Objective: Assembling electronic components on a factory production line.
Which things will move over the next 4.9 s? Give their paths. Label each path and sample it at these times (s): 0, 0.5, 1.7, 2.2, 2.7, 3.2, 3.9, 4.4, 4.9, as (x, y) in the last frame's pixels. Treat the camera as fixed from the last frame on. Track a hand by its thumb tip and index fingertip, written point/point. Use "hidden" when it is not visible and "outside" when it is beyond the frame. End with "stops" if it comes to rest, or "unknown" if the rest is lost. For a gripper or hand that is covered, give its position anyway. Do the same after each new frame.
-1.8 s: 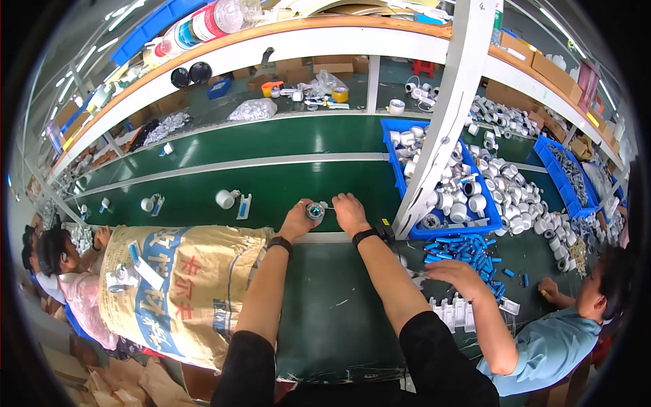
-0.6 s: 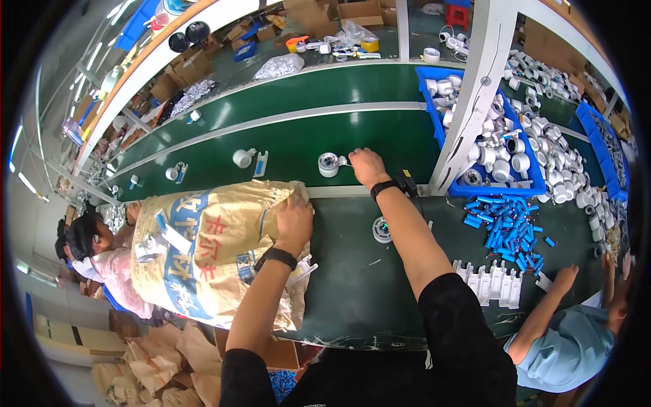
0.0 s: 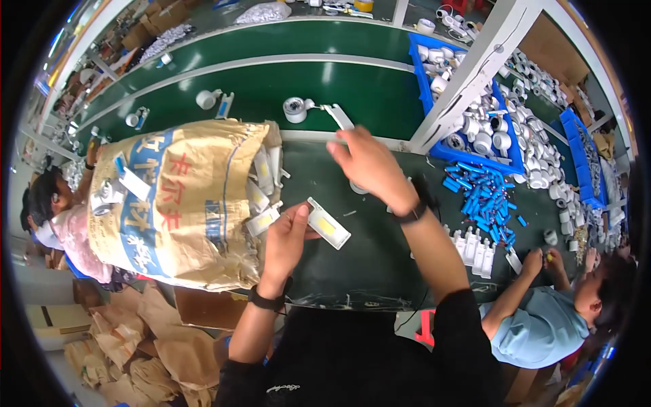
white mini fan assembly with wired handle: (358, 187) (358, 187) (358, 187) (358, 187) (358, 187) (358, 187) (350, 212) (342, 210) (352, 204)
white plastic handle shell: (327, 224) (336, 245) (391, 240) (405, 227) (423, 253) (430, 258) hidden hidden hidden
yellow adhesive backing strip: (325, 224) (335, 247) (441, 262) (487, 262) (489, 256) (458, 247) (362, 112) hidden hidden
left hand: (301, 207)/(312, 205) (326, 219)/(339, 208) (388, 221)/(387, 219) (401, 247)/(395, 219) (420, 275)/(418, 246) (374, 194)/(350, 159) (353, 225)/(342, 191) (249, 308)/(240, 294) (277, 328)/(276, 310)
right hand: (331, 156)/(340, 142) (355, 262)/(358, 253) (445, 269)/(447, 264) (489, 267)/(487, 265) (493, 258)/(491, 257) (464, 254)/(463, 249) (362, 111)/(359, 115) (348, 199)/(335, 188) (373, 216)/(369, 195)

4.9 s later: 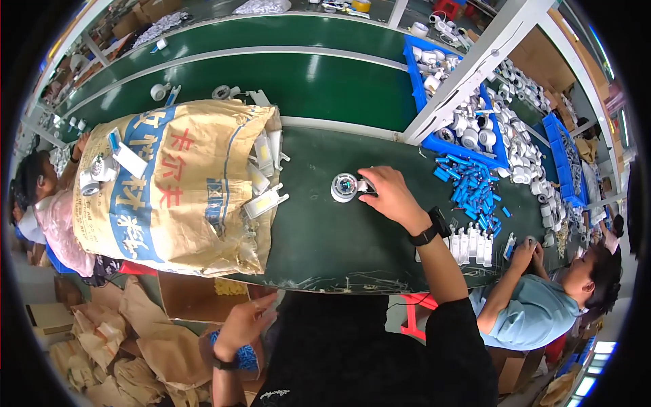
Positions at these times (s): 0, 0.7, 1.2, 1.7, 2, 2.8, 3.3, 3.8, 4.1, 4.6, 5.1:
white mini fan assembly with wired handle: (347, 187) (330, 169) (316, 117) (316, 66) (320, 72) (305, 91) (311, 86) (300, 92) stops
white plastic handle shell: hidden hidden hidden hidden hidden hidden hidden (264, 151) (325, 198) (349, 228) (350, 236)
left hand: (270, 315)/(269, 296) (338, 178)/(319, 153) (323, 124)/(303, 101) (330, 79)/(310, 66) (327, 90)/(310, 72) (410, 188)/(395, 163) (276, 173)/(260, 162) (264, 171)/(261, 166) (311, 213)/(329, 187) (337, 222)/(341, 196) (341, 229)/(346, 205)
right hand: (367, 200)/(364, 179) (364, 187)/(367, 176) (346, 143)/(345, 134) (343, 87)/(345, 81) (345, 91)/(344, 87) (341, 100)/(337, 95) (342, 95)/(339, 96) (336, 93)/(334, 89) (333, 191)/(331, 194) (364, 242)/(364, 233) (356, 244)/(356, 237)

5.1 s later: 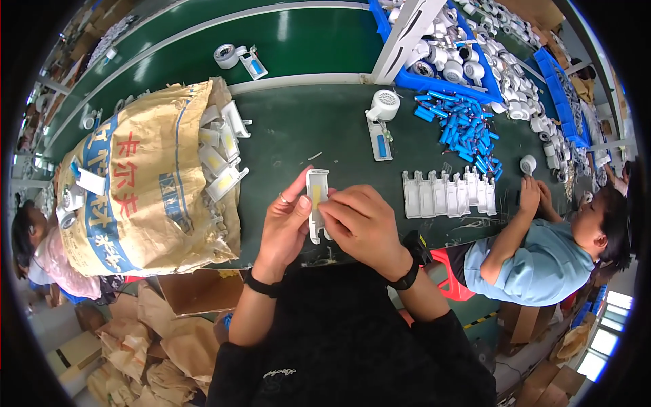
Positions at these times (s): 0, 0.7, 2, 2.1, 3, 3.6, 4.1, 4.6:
white plastic handle shell: (317, 203) (320, 205) (348, 209) stops
blue battery with wire lead: hidden hidden hidden hidden (402, 182) (367, 205) (363, 207) (351, 208)
left hand: (306, 197)/(311, 167) (311, 197)/(312, 169) (200, 299)/(196, 293) (197, 295)/(192, 289) (361, 241)/(326, 184) (338, 219)/(343, 180) (338, 215)/(347, 188) (336, 214)/(343, 193)
right hand: (328, 212)/(323, 205) (329, 213)/(326, 206) (407, 170)/(405, 159) (418, 151)/(417, 141) (415, 176)/(404, 160) (370, 213)/(374, 196) (368, 216)/(369, 204) (362, 217)/(362, 208)

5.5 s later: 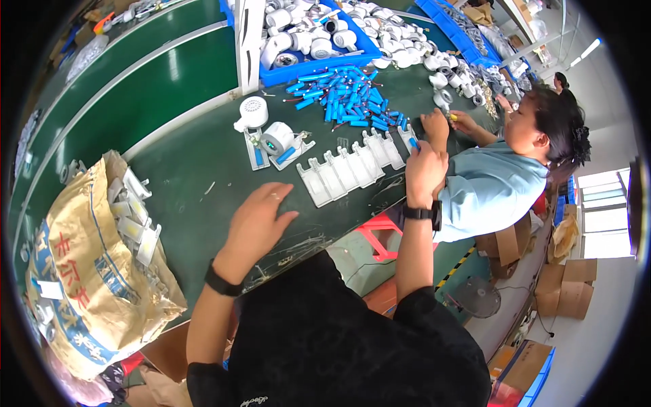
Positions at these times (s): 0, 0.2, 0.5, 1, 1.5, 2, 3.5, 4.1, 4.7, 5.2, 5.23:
blue battery with wire lead: (414, 143) (407, 144) (406, 145) (430, 139) (461, 133) stops
blue battery with wire lead: hidden hidden hidden hidden (397, 96) (387, 88) (403, 129) (407, 138) (401, 151) (412, 161) (413, 162)
blue battery with wire lead: hidden hidden hidden hidden hidden hidden (349, 140) (363, 164) (359, 170) (355, 175) (354, 175)
left hand: (289, 214)/(285, 187) (303, 196)/(303, 173) (299, 157)/(304, 140) (364, 122)/(371, 114) (401, 107)/(399, 91) (365, 69)/(362, 67) (389, 94)/(384, 101) (397, 114)/(393, 115) (393, 117)/(387, 117) (393, 126)/(390, 129) (393, 128)/(390, 131)
right hand: (415, 149)/(419, 143) (414, 150)/(414, 149) (415, 142)/(415, 141) (391, 108)/(398, 109) (401, 87)/(403, 88) (390, 88)/(393, 86) (405, 137)/(404, 128) (409, 148)/(404, 135) (411, 162)/(395, 134) (414, 164)/(396, 143) (414, 163)/(396, 144)

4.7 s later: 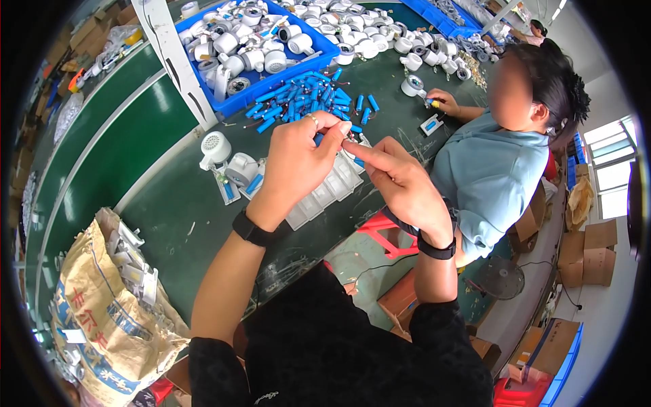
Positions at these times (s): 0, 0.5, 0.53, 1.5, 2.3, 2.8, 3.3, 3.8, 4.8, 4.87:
blue battery with wire lead: (361, 163) (373, 173) (374, 175) (382, 205) (365, 158) (357, 153) stops
blue battery with wire lead: hidden hidden hidden hidden hidden hidden (264, 250) (274, 234) (349, 168) (347, 167)
blue battery with wire lead: (315, 193) (309, 202) (307, 203) hidden (256, 265) (243, 275) (263, 275) (259, 259) (254, 233) (254, 232)
left hand: (345, 126)/(341, 126) (342, 138)/(343, 141) (342, 140)/(344, 143) (347, 167)/(352, 167) (255, 235)/(255, 235) (243, 236)/(245, 237) (251, 216)/(262, 214) (258, 213)/(267, 206) (270, 243)/(267, 228) (270, 242)/(267, 228)
right hand: (378, 171)/(352, 144) (378, 175)/(353, 155) (377, 174)/(353, 156) (381, 203)/(351, 186) (369, 165)/(371, 156) (361, 159)/(363, 153) (355, 174)/(356, 164) (277, 241)/(275, 221) (355, 174)/(357, 166) (354, 174)/(355, 167)

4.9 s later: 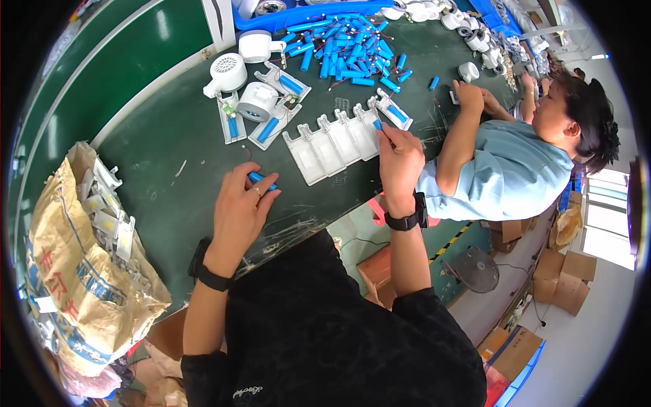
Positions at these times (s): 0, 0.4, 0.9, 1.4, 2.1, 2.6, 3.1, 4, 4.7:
blue battery with wire lead: (377, 125) (374, 126) (394, 134) (394, 134) (394, 134) (394, 134) (394, 134) (394, 134) hidden
blue battery with wire lead: (262, 181) (259, 182) (319, 179) (363, 135) (369, 142) (369, 142) (369, 142) hidden hidden
blue battery with wire lead: hidden hidden hidden hidden hidden hidden (401, 174) (341, 140) hidden
blue battery with wire lead: hidden hidden hidden hidden hidden hidden hidden (202, 171) (328, 172)
left hand: (274, 194)/(275, 177) (269, 193)/(265, 169) (321, 203)/(296, 146) (317, 184)/(291, 125) (304, 192)/(278, 134) (310, 184)/(299, 139) (360, 82)/(360, 78) (199, 166)/(198, 155) (321, 170)/(317, 160)
right hand: (382, 134)/(385, 127) (376, 133)/(379, 123) (327, 182)/(326, 167) (366, 144)/(370, 138) (418, 78)/(415, 66) (432, 53)/(430, 46) (401, 184)/(395, 160) (343, 149)/(347, 142) (365, 171)/(371, 154)

